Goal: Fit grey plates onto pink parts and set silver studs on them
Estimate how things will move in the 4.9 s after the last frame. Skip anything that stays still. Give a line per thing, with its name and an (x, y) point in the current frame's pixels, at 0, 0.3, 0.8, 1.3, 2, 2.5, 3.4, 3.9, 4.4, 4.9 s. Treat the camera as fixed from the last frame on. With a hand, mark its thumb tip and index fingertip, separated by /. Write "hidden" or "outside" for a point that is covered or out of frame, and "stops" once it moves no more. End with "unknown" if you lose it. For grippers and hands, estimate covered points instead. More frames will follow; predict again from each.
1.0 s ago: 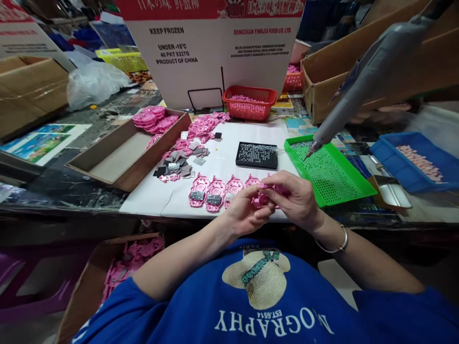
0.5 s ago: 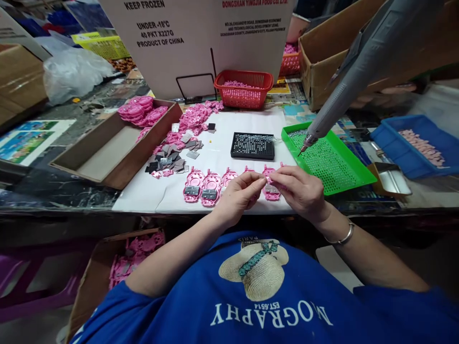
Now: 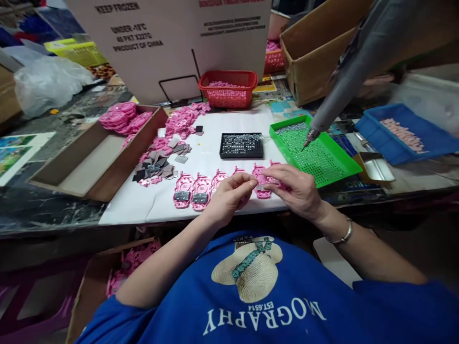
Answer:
small pink plastic clip: (259, 182) (261, 186) (261, 184) (261, 182) (259, 177) (282, 163) (269, 164) (269, 164) (269, 164) hidden
left hand: (260, 180)/(254, 186) (265, 188)/(259, 195) (266, 183)/(257, 187) (265, 178)/(254, 184) (268, 186)/(259, 192) (276, 193)/(286, 186) (267, 185)/(271, 181) stops
right hand: (265, 187)/(259, 175) (267, 198)/(260, 189) (291, 175)/(291, 186) (265, 186)/(264, 177) (272, 185)/(259, 176) (283, 165)/(281, 165) (272, 164)/(274, 165) stops

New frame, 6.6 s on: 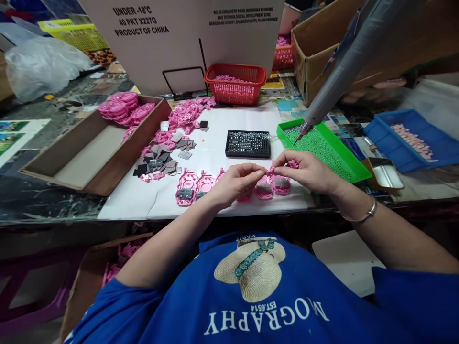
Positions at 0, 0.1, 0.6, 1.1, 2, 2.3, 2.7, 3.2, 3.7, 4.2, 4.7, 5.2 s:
small pink plastic clip: (270, 171) (270, 171) (267, 164) (259, 169) hidden hidden hidden hidden hidden hidden hidden hidden
left hand: (271, 172)/(267, 177) (271, 173)/(266, 180) (261, 179)/(263, 177) (256, 190)/(257, 192) (244, 158)/(250, 158) (240, 156)/(246, 156) (240, 161)/(247, 157) (234, 165)/(238, 162) (238, 170)/(243, 175) (238, 171)/(237, 185) (245, 194)/(238, 194) (245, 194)/(238, 195)
right hand: (272, 171)/(273, 172) (271, 171)/(272, 172) (270, 165)/(268, 165) (261, 169)/(262, 171) (247, 173)/(242, 166) (237, 183)/(235, 173) (242, 174)/(241, 172) (252, 175)/(246, 173) (251, 174)/(250, 174) (245, 176)/(242, 170) (242, 172)/(247, 170) (243, 171)/(247, 172)

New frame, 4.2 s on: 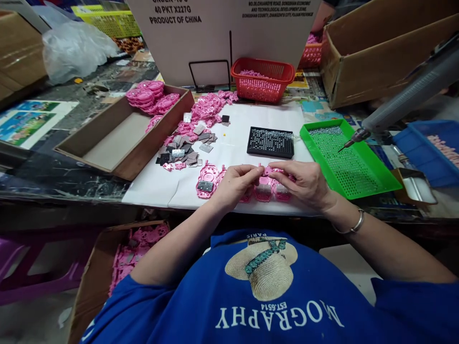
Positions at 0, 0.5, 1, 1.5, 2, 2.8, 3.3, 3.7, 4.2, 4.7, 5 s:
left hand: (267, 168)/(262, 182) (265, 192)/(257, 192) (265, 192)/(257, 193) (265, 192)/(260, 192) (247, 177)/(243, 147) (242, 168)/(244, 164) (246, 190)/(244, 176) (249, 193)/(246, 190) stops
right hand: (271, 174)/(267, 167) (264, 169)/(266, 168) (264, 169)/(266, 170) (264, 170)/(269, 171) (253, 176)/(246, 166) (248, 173)/(245, 165) (253, 167)/(253, 166) (248, 170)/(251, 169) (247, 172)/(250, 171) stops

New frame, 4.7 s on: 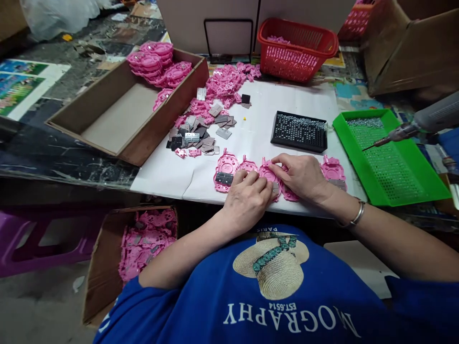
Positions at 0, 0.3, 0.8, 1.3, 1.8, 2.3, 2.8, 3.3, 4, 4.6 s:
small pink plastic clip: hidden hidden hidden hidden (265, 169) (272, 151) (272, 147) (264, 163) (270, 159) (245, 164)
left hand: (277, 191)/(270, 186) (276, 191)/(271, 186) (284, 188)/(280, 180) (282, 177)/(275, 188) (269, 173)/(263, 188) (255, 167)/(254, 176) (258, 165)/(256, 169) (268, 164)/(264, 172) (254, 196)/(254, 178) (258, 198)/(255, 182)
right hand: (270, 165)/(273, 164) (269, 166)/(274, 166) (301, 134)/(266, 155) (288, 157)/(267, 148) (270, 170)/(267, 166) (281, 151)/(274, 151) (270, 148)/(276, 150) (265, 167)/(268, 166) (275, 161)/(269, 159) (248, 163)/(247, 163)

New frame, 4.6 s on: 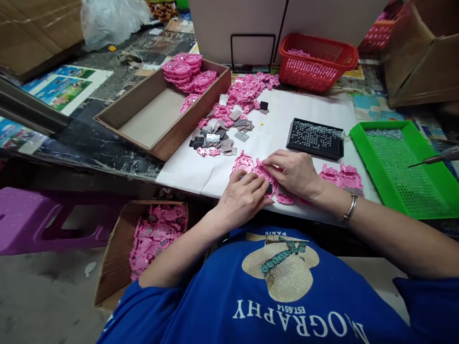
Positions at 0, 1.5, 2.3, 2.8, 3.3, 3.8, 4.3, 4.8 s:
small pink plastic clip: hidden hidden (267, 167) (261, 166) (247, 161) (247, 159) (243, 160) (242, 159)
left hand: (273, 198)/(271, 183) (276, 199)/(272, 186) (269, 169)/(263, 183) (264, 173)/(261, 179) (253, 163)/(246, 162) (248, 186)/(247, 173) (250, 188)/(246, 176) (250, 188)/(247, 177)
right hand: (264, 165)/(263, 165) (273, 143)/(262, 138) (278, 162)/(271, 154) (266, 172)/(260, 165) (249, 174)/(252, 167) (253, 157)/(252, 156) (245, 159)/(246, 161) (244, 159)/(246, 161)

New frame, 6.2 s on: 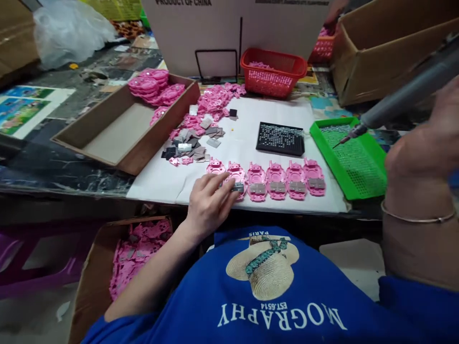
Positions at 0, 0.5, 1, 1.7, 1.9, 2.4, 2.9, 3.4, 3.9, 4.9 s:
grey electric screwdriver: (409, 97) (418, 59) (371, 63) (356, 64) (356, 64) (384, 66) (413, 106) (403, 108) (396, 109) (437, 95)
left hand: (238, 194)/(240, 183) (316, 205)/(316, 183) (322, 202)/(320, 180) (321, 203)/(319, 180) (321, 202)/(320, 180) (323, 202)/(322, 180) (315, 192)/(318, 179) (314, 191)/(319, 179) (312, 191)/(318, 178) (309, 191)/(316, 181)

